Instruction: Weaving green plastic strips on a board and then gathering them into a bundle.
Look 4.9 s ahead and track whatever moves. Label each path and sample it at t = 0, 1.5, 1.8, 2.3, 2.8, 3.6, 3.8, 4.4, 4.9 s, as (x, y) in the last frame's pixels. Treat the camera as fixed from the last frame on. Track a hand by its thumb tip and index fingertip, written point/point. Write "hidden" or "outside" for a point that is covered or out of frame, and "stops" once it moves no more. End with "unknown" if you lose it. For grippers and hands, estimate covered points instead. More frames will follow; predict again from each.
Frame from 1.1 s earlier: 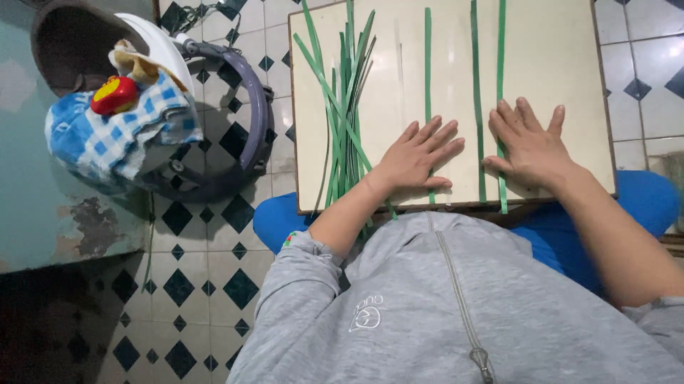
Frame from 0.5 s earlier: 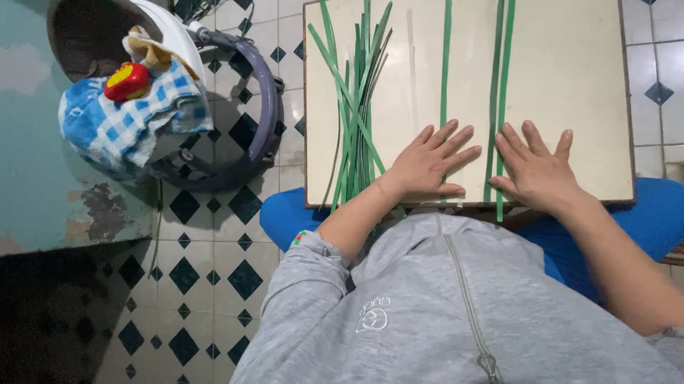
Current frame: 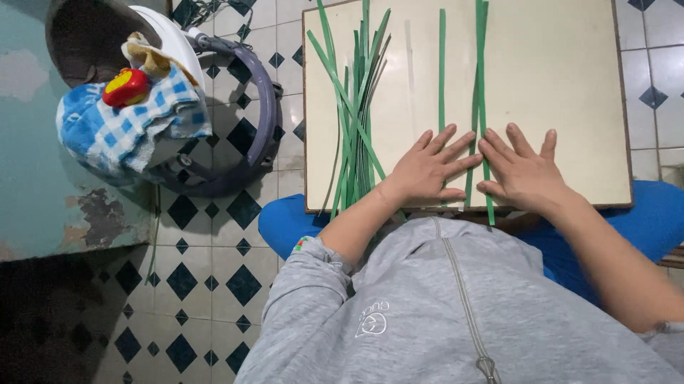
long green plastic strip: (483, 112) (503, 100) (503, 100) (503, 100) (503, 100) (491, 104) (490, 104) (486, 111) (485, 112)
left hand: (466, 198)/(482, 155) (469, 195)/(466, 161) (469, 195)/(465, 161) (466, 194)/(472, 159) (468, 194)/(476, 158) (468, 196)/(479, 157) (465, 200)/(480, 158) (461, 199)/(478, 157) (465, 202)/(459, 169)
right hand: (478, 183)/(481, 140) (420, 137)/(431, 105) (418, 141)/(432, 108) (458, 140)/(473, 108) (458, 149)/(467, 113) (468, 145)/(486, 108) (475, 144)/(493, 104) (477, 159)/(487, 113) (426, 142)/(429, 111)

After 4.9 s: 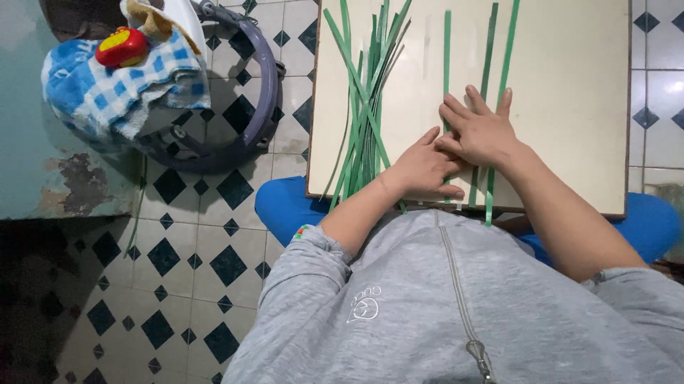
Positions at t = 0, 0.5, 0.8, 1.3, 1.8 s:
left hand: (469, 200)/(465, 167) (467, 191)/(471, 164) (462, 184)/(482, 157) (460, 181)/(486, 156) (465, 187)/(486, 156)
right hand: (435, 137)/(441, 106) (442, 130)/(452, 100) (471, 141)/(465, 116) (485, 171)/(488, 140) (480, 190)/(479, 141)

